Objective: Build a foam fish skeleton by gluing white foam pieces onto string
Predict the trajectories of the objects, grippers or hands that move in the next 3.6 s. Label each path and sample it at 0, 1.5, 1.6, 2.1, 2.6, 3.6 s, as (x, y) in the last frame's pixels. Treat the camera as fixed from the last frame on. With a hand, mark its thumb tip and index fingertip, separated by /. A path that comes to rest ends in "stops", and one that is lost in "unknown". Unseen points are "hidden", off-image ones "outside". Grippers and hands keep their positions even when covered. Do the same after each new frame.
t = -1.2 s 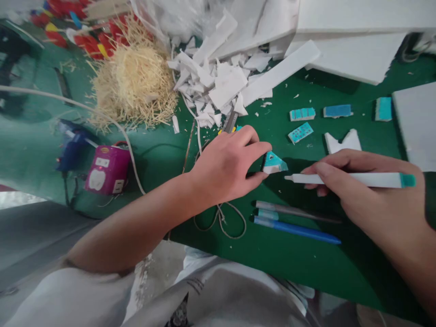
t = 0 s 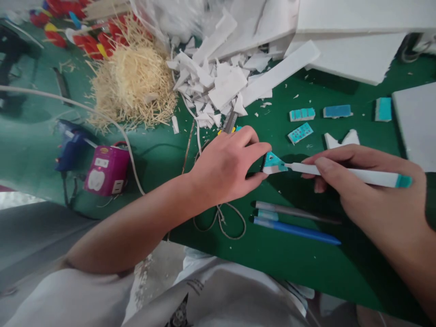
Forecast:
right hand: (314, 158)/(309, 172) (312, 156)/(305, 167) (307, 160)/(303, 172) (309, 157)/(304, 167) (302, 164)/(301, 174) (305, 161)/(301, 173)

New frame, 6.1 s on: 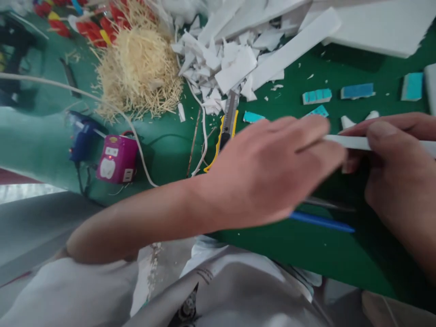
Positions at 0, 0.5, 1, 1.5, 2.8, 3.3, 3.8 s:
white marker with teal end: hidden (400, 153) (375, 163) (377, 167) (378, 159) (416, 150) (343, 120)
left hand: (298, 163)/(325, 167) (277, 159)/(296, 136) (281, 161)/(280, 150) (279, 160)/(278, 150) (278, 159)/(279, 147) (277, 159)/(282, 144) (328, 191)/(314, 175)

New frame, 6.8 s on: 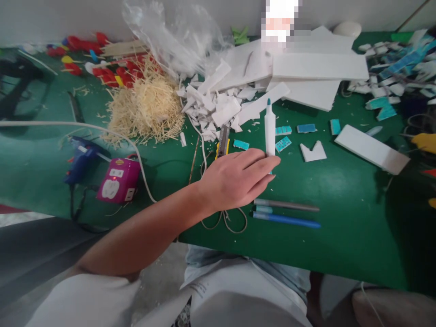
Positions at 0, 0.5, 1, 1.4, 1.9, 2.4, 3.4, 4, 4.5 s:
white marker with teal end: (270, 134) (269, 132) (290, 163) (304, 181) (321, 176) (314, 178) (313, 182) stops
left hand: (271, 174)/(276, 163) (268, 171)/(276, 161) (284, 203)/(288, 195) (289, 210)/(298, 201) (261, 178)/(258, 166) (261, 175)/(261, 165) stops

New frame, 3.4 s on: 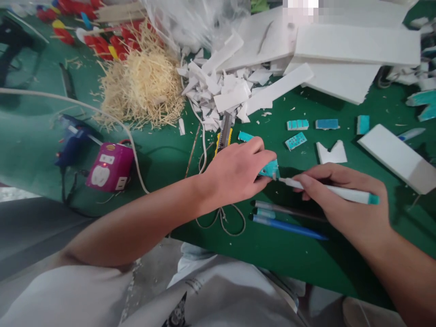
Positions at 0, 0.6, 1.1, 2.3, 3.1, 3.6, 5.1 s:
white marker with teal end: (329, 191) (332, 192) (329, 191) (330, 185) (322, 191) (324, 187) (332, 181)
right hand: (295, 175)/(297, 181) (298, 174)/(297, 182) (295, 173)/(295, 181) (295, 170)/(294, 173) (290, 175)/(289, 180) (290, 169)/(292, 178) (301, 165)/(300, 175)

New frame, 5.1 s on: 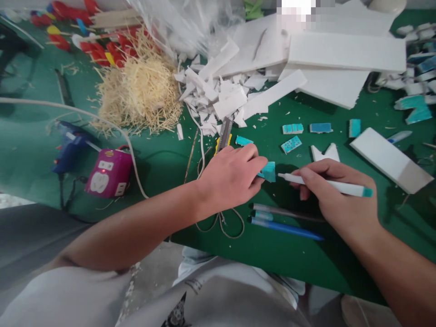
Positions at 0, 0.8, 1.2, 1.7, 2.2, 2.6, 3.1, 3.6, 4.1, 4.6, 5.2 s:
white marker with teal end: (326, 184) (329, 181) (326, 181) (325, 185) (338, 184) (335, 178) (336, 177) (353, 190) (328, 196) (327, 196) (334, 203)
translucent teal marker cap: (262, 215) (262, 215) (262, 215) (262, 215) (262, 215) (262, 204) (262, 189) (262, 172) (272, 182) (279, 188) (284, 195)
left hand: (256, 174)/(257, 167) (260, 176)/(258, 158) (259, 174)/(257, 158) (257, 175)/(256, 160) (266, 175)/(262, 161) (282, 218)/(256, 217) (268, 210)/(263, 214) (261, 175)/(274, 175) (272, 181)/(281, 181) (282, 191)/(278, 191) (284, 198)/(285, 205)
right hand: (296, 169)/(295, 179) (298, 165)/(299, 170) (298, 169)/(296, 172) (298, 171)/(297, 180) (308, 161)/(306, 170) (327, 163)/(310, 163) (324, 160)/(312, 163) (336, 171)/(324, 178) (325, 186)/(304, 186) (323, 200)/(305, 186) outside/(322, 186)

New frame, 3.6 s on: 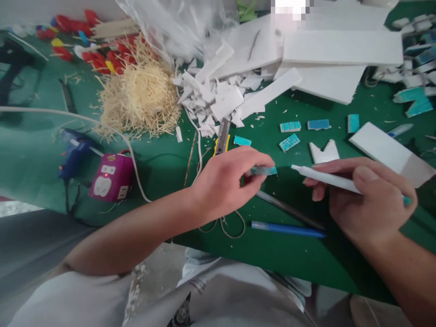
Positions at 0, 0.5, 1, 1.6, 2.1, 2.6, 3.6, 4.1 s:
white marker with teal end: (350, 184) (324, 192) (324, 192) (330, 199) (293, 220) (291, 223) (287, 222) (287, 222)
translucent teal marker cap: (260, 171) (270, 180) (276, 186) (281, 193) hidden hidden (262, 216) (262, 216)
gray pen: (290, 209) (290, 209) (290, 209) (290, 209) (290, 209) (290, 209) (288, 191) (292, 202)
translucent gray pen cap: (264, 195) (264, 195) (264, 195) (264, 195) (264, 195) (264, 195) (272, 188) (283, 199)
left hand: (260, 174)/(272, 173) (270, 179)/(279, 179) (280, 189)/(275, 189) (282, 195)/(283, 203) (279, 207)/(264, 208) (274, 209)/(263, 198) (283, 190)/(282, 190) (284, 199)/(283, 201)
right hand: (333, 167)/(322, 174) (321, 182)/(301, 183) (320, 196)/(301, 182) outside/(318, 182) (389, 163)/(318, 169) (356, 165)/(313, 171) (285, 193)/(277, 187) (279, 200)/(300, 211)

